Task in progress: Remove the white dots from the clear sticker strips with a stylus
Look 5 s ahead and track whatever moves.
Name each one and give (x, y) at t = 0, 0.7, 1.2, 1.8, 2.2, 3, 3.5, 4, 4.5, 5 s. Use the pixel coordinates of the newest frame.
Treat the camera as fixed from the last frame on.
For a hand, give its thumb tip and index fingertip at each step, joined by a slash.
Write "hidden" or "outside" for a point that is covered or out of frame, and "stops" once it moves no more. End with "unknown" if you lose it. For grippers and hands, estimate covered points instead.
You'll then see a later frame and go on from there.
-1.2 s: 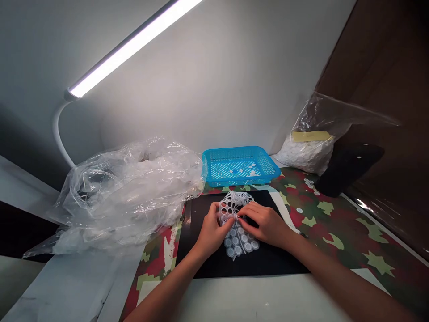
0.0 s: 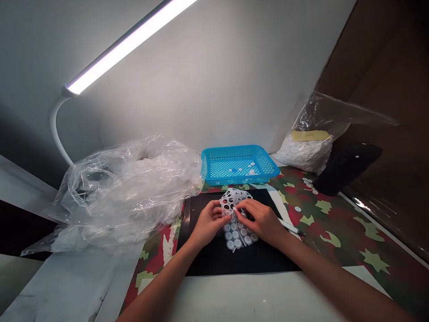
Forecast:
small white dot: hidden hidden hidden (232, 213) (231, 212) (248, 193) (257, 177) hidden hidden hidden
left hand: (235, 217)/(227, 205) (235, 218)/(228, 206) (234, 215)/(228, 205) (233, 217)/(225, 201) (231, 213)/(224, 201) (226, 213)/(222, 207) (225, 208)/(219, 205) (228, 214)/(215, 197) stops
right hand: (238, 213)/(236, 214) (240, 210)/(241, 213) (241, 208)/(241, 210) (236, 216)/(234, 215) (235, 217)/(228, 212) (249, 195)/(247, 193) (258, 177)/(254, 176) (236, 215)/(232, 211) (236, 218)/(235, 222) (243, 212)/(244, 215)

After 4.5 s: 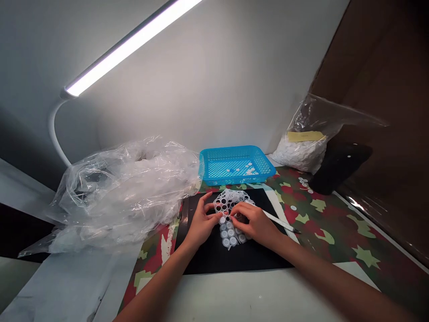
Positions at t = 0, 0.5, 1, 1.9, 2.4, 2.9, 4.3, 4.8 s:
small white dot: (223, 220) (222, 218) (222, 217) (228, 213) (232, 211) (241, 199) hidden hidden
left hand: (225, 212)/(213, 194) (224, 212)/(213, 195) (224, 217)/(214, 196) (228, 218)/(218, 199) (228, 221)/(221, 199) (225, 218)/(219, 200) (231, 216)/(221, 206) (231, 216)/(220, 207)
right hand: (233, 217)/(232, 221) (239, 211)/(240, 215) (228, 220)/(220, 218) (230, 218)/(226, 219) (235, 214)/(231, 214) (243, 200)/(243, 200) (234, 217)/(234, 220) (241, 202)/(243, 206)

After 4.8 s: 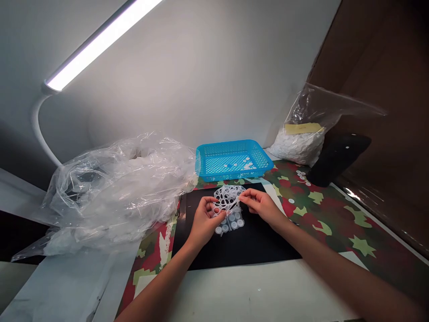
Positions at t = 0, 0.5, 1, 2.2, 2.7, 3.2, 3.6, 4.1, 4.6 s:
translucent perforated sheet of white dots: (229, 214) (226, 213) (224, 215) (229, 208) (229, 210) (229, 210) (229, 209) (228, 209) (221, 203)
small white dot: (239, 198) (242, 196) hidden hidden hidden (262, 191) (262, 191) hidden hidden
small white dot: hidden hidden hidden (247, 190) (264, 177) (259, 179) hidden hidden hidden
right hand: (238, 197)/(240, 201) (249, 196)/(247, 194) (233, 212)/(231, 209) (248, 189)/(247, 191) (262, 177)/(266, 180) (262, 176)/(261, 179) (265, 175)/(265, 179) (253, 137)/(248, 136) (233, 192)/(233, 194)

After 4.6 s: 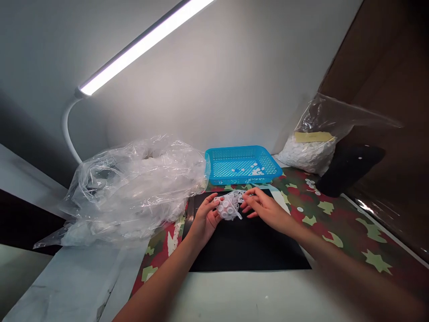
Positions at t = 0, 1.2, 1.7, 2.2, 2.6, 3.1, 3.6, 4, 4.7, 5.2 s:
translucent perforated sheet of white dots: (229, 206) (230, 204) (231, 218) (233, 217) (236, 219) (233, 219) (238, 221) (238, 220) (241, 218) (237, 218)
left hand: (221, 202)/(217, 195) (221, 201)/(228, 200) (223, 200)/(232, 202) (236, 225)/(237, 208) (239, 232)/(241, 213) (236, 231)/(239, 209) (237, 234)/(240, 211) (237, 229)/(239, 208) (235, 230)/(239, 208) (231, 225)/(237, 208)
right hand: (243, 196)/(242, 198) (229, 187)/(235, 187) (242, 196)/(244, 197) (234, 220)/(229, 218) (241, 212)/(239, 216) (241, 224)/(235, 224) (246, 214)/(245, 219) (255, 201)/(255, 205) (255, 204)/(255, 209) (252, 209)/(251, 210)

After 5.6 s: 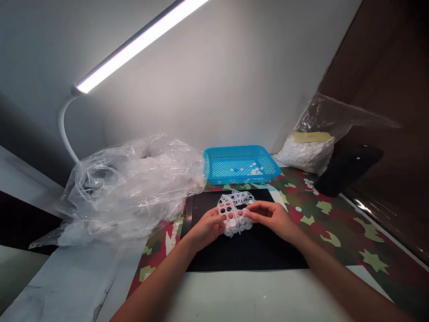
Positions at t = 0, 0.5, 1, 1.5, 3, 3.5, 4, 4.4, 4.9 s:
translucent perforated sheet of white dots: (235, 217) (235, 213) (223, 211) (228, 213) (234, 208) stops
small white dot: (246, 211) (256, 193) (264, 162) hidden hidden hidden hidden hidden hidden
left hand: (230, 223)/(236, 207) (230, 221)/(234, 203) (231, 216)/(231, 203) (229, 209)/(228, 205) (234, 213)/(228, 201) (235, 225)/(224, 218) (235, 221)/(235, 224) (229, 207)/(234, 210) (238, 218)/(242, 220)
right hand: (248, 213)/(244, 213) (258, 193)/(256, 194) (265, 163)/(265, 163) (238, 209)/(242, 210) (256, 195)/(251, 196) (244, 208)/(240, 210) (242, 209)/(239, 212) (240, 213)/(236, 215) (241, 217)/(236, 215)

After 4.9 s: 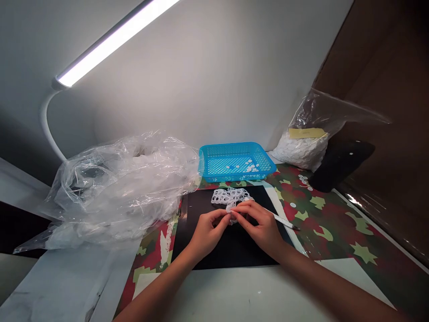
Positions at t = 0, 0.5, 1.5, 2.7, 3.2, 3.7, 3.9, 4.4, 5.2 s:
small white dot: hidden hidden hidden (239, 207) (246, 196) (247, 188) (256, 162) hidden hidden
left hand: (233, 216)/(238, 217) (231, 220)/(235, 222) (231, 221)/(235, 225) (228, 219)/(233, 225) (224, 214)/(228, 220) (219, 210)/(218, 215) (218, 209)/(218, 215) (213, 207)/(214, 211) (222, 218)/(223, 226)
right hand: (236, 215)/(231, 213) (234, 219)/(227, 213) (236, 220)/(228, 219) (241, 207)/(239, 210) (250, 196)/(246, 196) (257, 188)/(251, 188) (263, 164)/(256, 165) (251, 182)/(244, 181) (233, 222)/(229, 218)

